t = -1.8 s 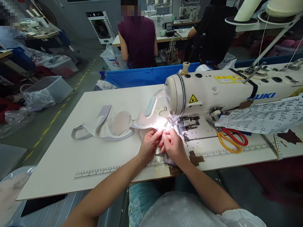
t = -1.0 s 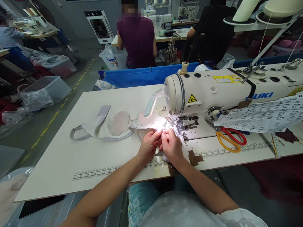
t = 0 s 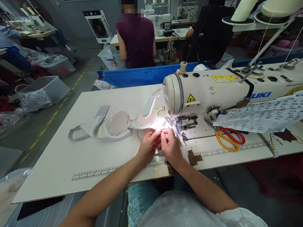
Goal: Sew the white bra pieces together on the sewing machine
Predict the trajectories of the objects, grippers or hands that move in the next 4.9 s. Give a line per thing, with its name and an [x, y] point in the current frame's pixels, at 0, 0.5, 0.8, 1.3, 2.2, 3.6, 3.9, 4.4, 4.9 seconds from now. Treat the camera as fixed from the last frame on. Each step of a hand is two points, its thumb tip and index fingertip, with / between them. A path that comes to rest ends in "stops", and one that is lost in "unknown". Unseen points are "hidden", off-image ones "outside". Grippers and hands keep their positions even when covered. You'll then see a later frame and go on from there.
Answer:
hand sewing needle with white thread: [162, 131] [162, 130] [162, 131] [161, 131] [165, 129] [176, 131] [191, 135] [214, 134] [227, 136]
right hand: [162, 134]/[161, 135] [163, 133]/[162, 134] [161, 134]/[162, 136] [162, 133]/[161, 136] [164, 127]/[166, 130] [180, 126]/[181, 130] [192, 136]/[191, 137] [213, 137]/[214, 135] [228, 137]/[229, 137]

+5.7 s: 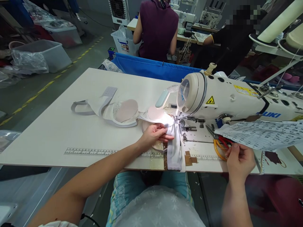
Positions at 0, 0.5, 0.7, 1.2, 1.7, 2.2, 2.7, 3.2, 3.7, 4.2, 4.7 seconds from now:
hand sewing needle with white thread: [232, 144] [236, 144] [237, 144] [179, 127] [170, 128] [171, 126] [171, 127] stops
right hand: [234, 143]/[233, 146] [238, 141]/[237, 145] [239, 141]/[239, 145] [181, 132]/[178, 131] [172, 130]/[172, 133] [174, 127]/[172, 131] [174, 130]/[171, 130] stops

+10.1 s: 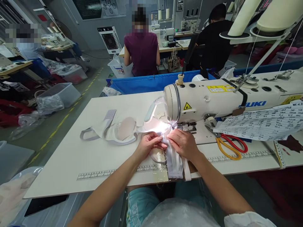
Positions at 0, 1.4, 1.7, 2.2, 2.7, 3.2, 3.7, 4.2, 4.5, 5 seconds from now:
hand sewing needle with white thread: [167, 136] [154, 162] [148, 196] [158, 170] [164, 153] [169, 141] [166, 139] stops
right hand: [170, 138]/[168, 139] [158, 167]/[154, 171] [154, 201]/[146, 209] outside outside [169, 143]/[169, 144] [167, 141]/[166, 143] stops

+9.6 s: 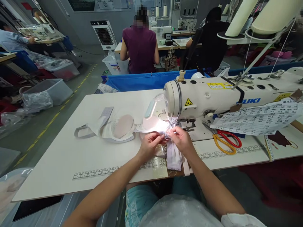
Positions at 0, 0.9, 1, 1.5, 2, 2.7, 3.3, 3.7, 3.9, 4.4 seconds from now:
hand sewing needle with white thread: [168, 131] [168, 131] [170, 131] [190, 132] [213, 133] [225, 132] [227, 130] [182, 135] [167, 132] [165, 133]
left hand: [165, 136]/[164, 140] [166, 137]/[163, 141] [166, 137]/[163, 142] [164, 136]/[161, 141] [164, 136]/[163, 141] [165, 136]/[161, 141] [165, 134]/[161, 138] [163, 132]/[161, 138] stops
right hand: [168, 131]/[168, 134] [168, 132]/[168, 135] [171, 132]/[172, 135] [190, 133]/[189, 136] [213, 134]/[214, 134] [225, 132]/[225, 131] [228, 130]/[227, 129] [185, 138]/[182, 137] [169, 136]/[166, 136] [169, 136]/[166, 137]

